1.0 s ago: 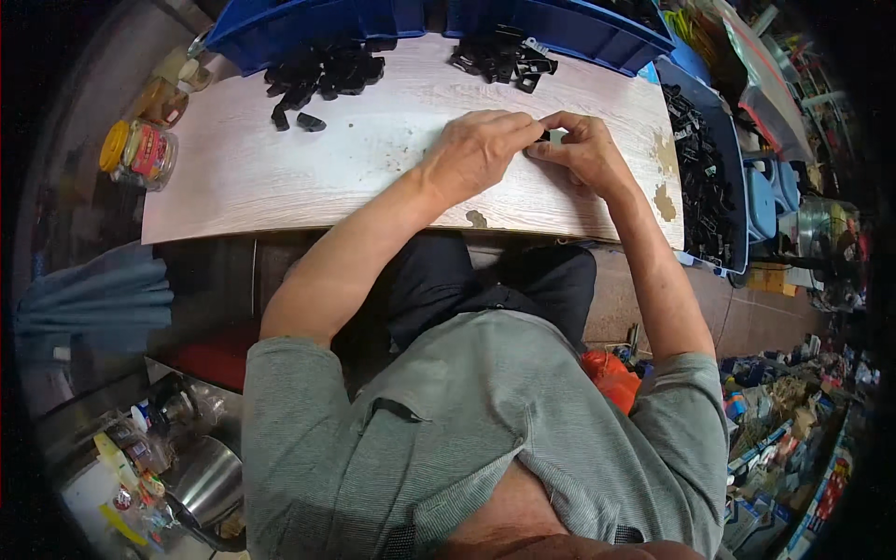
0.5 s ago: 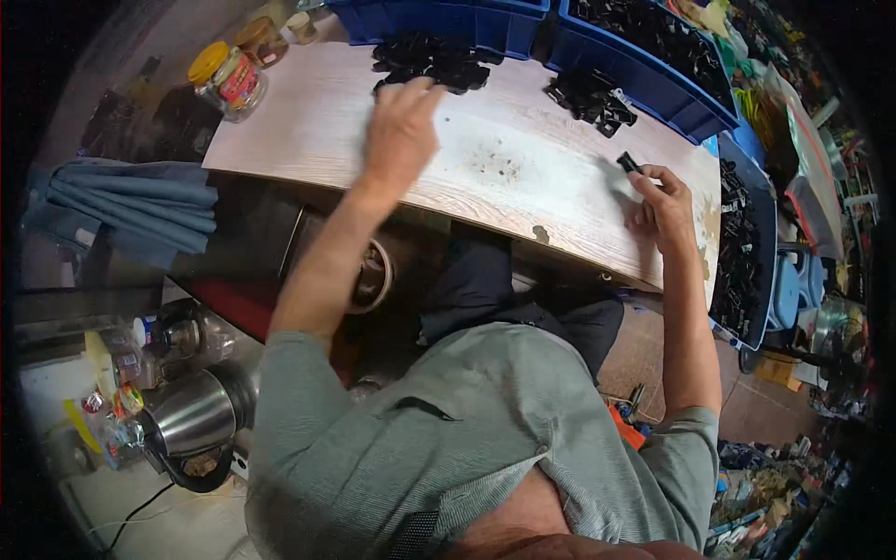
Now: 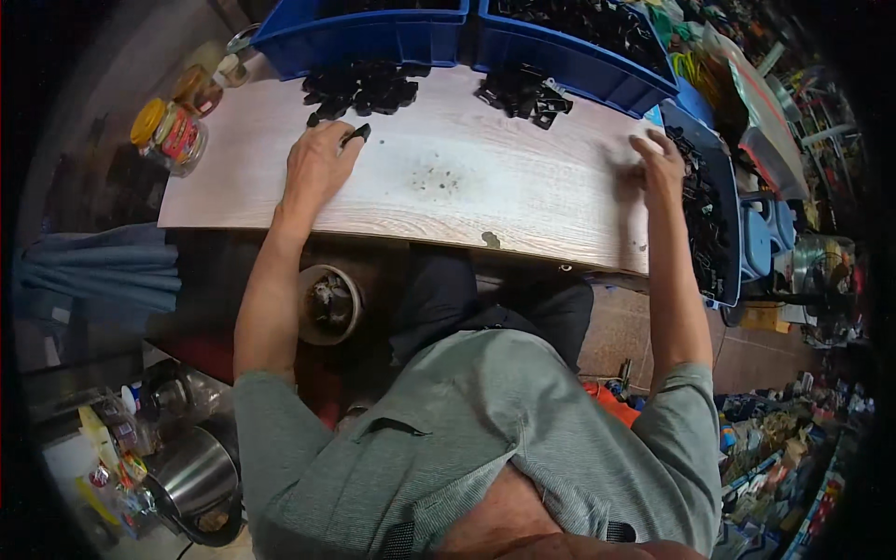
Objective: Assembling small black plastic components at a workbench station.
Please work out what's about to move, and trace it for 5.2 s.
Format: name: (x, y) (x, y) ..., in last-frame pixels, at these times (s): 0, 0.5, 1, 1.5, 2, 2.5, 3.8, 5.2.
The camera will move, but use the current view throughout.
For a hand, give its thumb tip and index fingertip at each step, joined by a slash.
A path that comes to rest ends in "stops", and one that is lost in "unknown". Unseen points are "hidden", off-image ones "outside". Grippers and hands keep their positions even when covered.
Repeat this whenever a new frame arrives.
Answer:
black plastic cap: (358, 134) (432, 154) (516, 159) (572, 146) (616, 139) (649, 134) hidden hidden
black plastic bracket: (543, 118) (546, 120) (526, 156) (529, 158) (527, 160) (653, 139) hidden hidden
black plastic cap: (314, 119) (314, 119) (314, 119) (314, 119) (314, 119) (312, 124) (449, 140) hidden
black plastic bracket: hidden hidden (541, 115) (541, 115) (541, 115) (541, 115) (531, 134) (537, 151)
left hand: (357, 139)/(350, 131) (421, 161)/(420, 151) (501, 154)/(514, 144) (510, 157)/(526, 147) (499, 166)/(514, 154) (317, 127)/(309, 119) (438, 151)/(438, 135) (510, 157)/(529, 148)
right hand: (638, 137)/(653, 130) (548, 116)/(556, 101) (518, 169)/(520, 156) (520, 167)/(522, 154) (515, 170)/(520, 155) (652, 136)/(652, 137) (536, 148)/(543, 140) (524, 163)/(529, 146)

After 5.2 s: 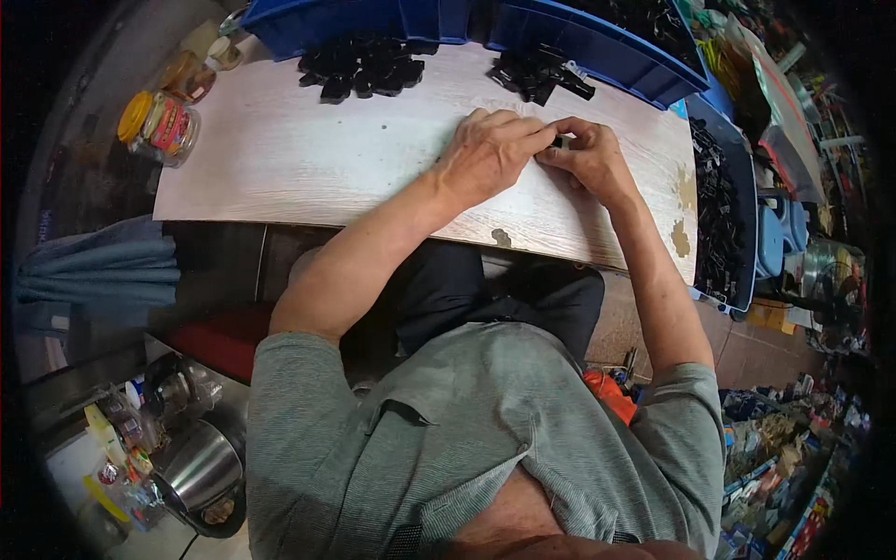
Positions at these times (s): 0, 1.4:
left hand: (526, 145)/(547, 135) (429, 129)/(440, 114)
right hand: (542, 150)/(547, 133) (580, 96)/(588, 97)

